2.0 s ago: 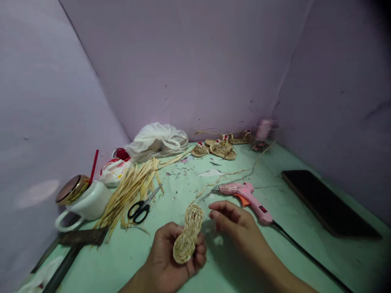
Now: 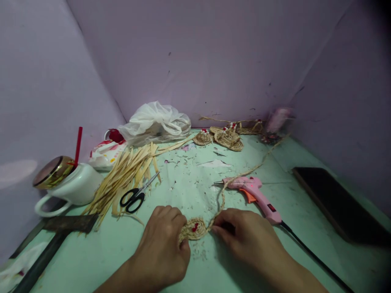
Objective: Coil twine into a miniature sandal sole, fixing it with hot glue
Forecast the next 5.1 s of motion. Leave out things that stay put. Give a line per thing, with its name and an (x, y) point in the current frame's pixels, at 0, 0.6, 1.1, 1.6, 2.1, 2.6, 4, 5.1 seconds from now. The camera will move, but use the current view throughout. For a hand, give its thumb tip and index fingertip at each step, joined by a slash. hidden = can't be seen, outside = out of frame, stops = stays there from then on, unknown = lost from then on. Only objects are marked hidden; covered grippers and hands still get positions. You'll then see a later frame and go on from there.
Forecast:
coiled twine sandal sole: (189, 231) (176, 204) (174, 200) (177, 203) (177, 203) (178, 203) (185, 209) (183, 212)
pink hot glue gun: (252, 189) (255, 187) (272, 180) (250, 193) hidden hidden (246, 196) (261, 176)
left hand: (186, 239)/(190, 234) (174, 212)/(180, 200) (172, 210)/(179, 197) (172, 209)/(177, 201) (174, 210)/(178, 201) (174, 209)/(178, 202) (180, 213)/(185, 206) (178, 216)/(184, 207)
right hand: (217, 225)/(215, 229) (261, 201)/(265, 208) (275, 202)/(255, 193) (259, 210)/(244, 193) unknown

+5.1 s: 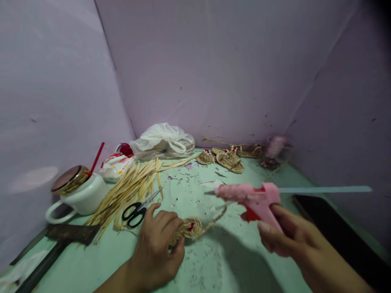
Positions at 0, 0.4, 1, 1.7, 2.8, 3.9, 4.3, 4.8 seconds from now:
coiled twine sandal sole: (185, 230) (175, 218) (190, 243) (199, 256) (205, 266) (204, 260) stops
pink hot glue gun: (257, 200) (261, 203) (258, 211) stops
left hand: (179, 234)/(185, 225) (172, 224)/(175, 217) (185, 247)/(192, 235) (188, 257)/(200, 252) (195, 265)/(206, 262) (192, 262)/(206, 256) (192, 265)/(206, 258) (193, 266)/(204, 260)
right hand: (256, 218)/(249, 218) (257, 213)/(259, 221) (220, 239)/(223, 237) (219, 240)/(217, 236) (213, 251)/(208, 245) (213, 282)/(202, 240) (214, 275)/(204, 235) (213, 273)/(203, 235)

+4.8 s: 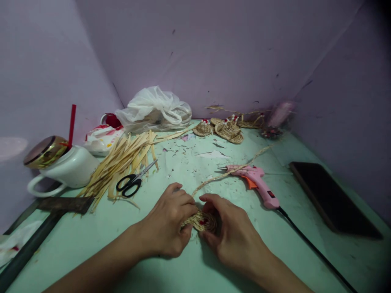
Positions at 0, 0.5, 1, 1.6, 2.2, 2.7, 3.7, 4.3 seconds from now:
right hand: (207, 230)/(199, 201) (217, 239)/(203, 203) (215, 232)/(203, 202) (213, 231)/(202, 197) (209, 230)/(197, 197) (208, 231)/(194, 200) (199, 227)/(194, 199) (200, 224)/(195, 199)

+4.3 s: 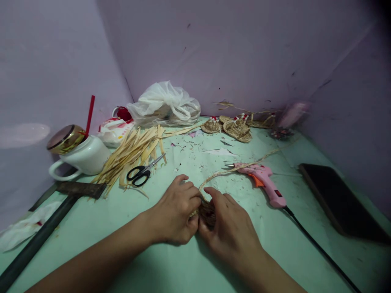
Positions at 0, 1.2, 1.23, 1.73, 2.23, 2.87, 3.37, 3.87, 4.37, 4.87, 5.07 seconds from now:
coiled twine sandal sole: (203, 212) (221, 187) (219, 188) (187, 188) (184, 180) (183, 177) (184, 178) (184, 178) (185, 179) (187, 182) (188, 183)
pink hot glue gun: (261, 176) (261, 176) (261, 176) (261, 176) (267, 168) (253, 178) (247, 181) (241, 183) (241, 180) (244, 178) (246, 176)
left hand: (195, 216)/(199, 215) (208, 203)/(204, 199) (212, 206)/(210, 209) (193, 183)/(192, 192) (190, 179)/(188, 186) (191, 180)/(191, 180) (191, 181)/(189, 182) (191, 181)/(190, 181) (193, 182)/(192, 184) (194, 184)/(195, 186) (195, 186)/(196, 188)
right hand: (206, 215)/(202, 192) (223, 193)/(227, 187) (223, 193)/(226, 188) (254, 182)/(257, 178) (270, 189)/(265, 190) (263, 195)/(242, 185) unknown

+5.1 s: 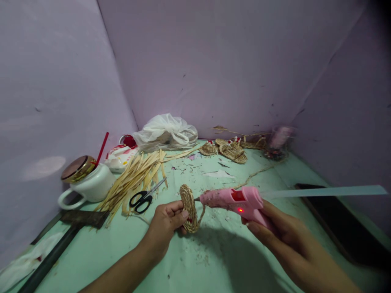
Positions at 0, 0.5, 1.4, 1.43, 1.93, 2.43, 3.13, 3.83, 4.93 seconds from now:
coiled twine sandal sole: (189, 208) (190, 210) (189, 209) (189, 209) (189, 210) (189, 209) (181, 201) (191, 213) (202, 236)
pink hot glue gun: (239, 202) (242, 200) (241, 204) (241, 204) (241, 202) (239, 206) (284, 189) (253, 203) (253, 203)
left hand: (195, 212)/(197, 213) (197, 213)/(196, 219) (195, 212)/(196, 214) (195, 212)/(196, 215) (196, 212)/(196, 213) (196, 212)/(196, 213) (187, 204)/(186, 204) (197, 217)/(199, 219) (209, 238)/(212, 238)
right hand: (248, 221)/(230, 203) (248, 219)/(232, 197) (247, 220)/(232, 205) (247, 220)/(231, 205) (248, 219)/(231, 205) (249, 225)/(239, 223) (287, 203)/(285, 214) (224, 217)/(218, 208) (223, 222)/(222, 211)

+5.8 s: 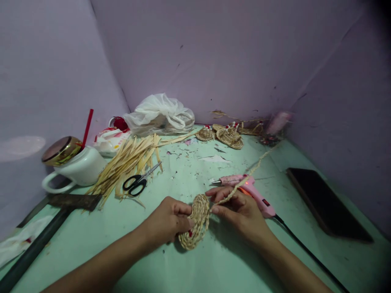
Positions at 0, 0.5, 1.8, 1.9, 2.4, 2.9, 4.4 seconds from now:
left hand: (200, 224)/(199, 236) (205, 237)/(194, 218) (195, 241)/(193, 222) (195, 241)/(193, 222) (198, 237)/(193, 222) (194, 231)/(191, 230) (190, 231)/(189, 232)
right hand: (210, 207)/(217, 206) (206, 210)/(209, 209) (216, 221)/(223, 216) (217, 222)/(223, 217) (215, 220)/(218, 217) (213, 219)/(216, 216) (213, 211)/(209, 212)

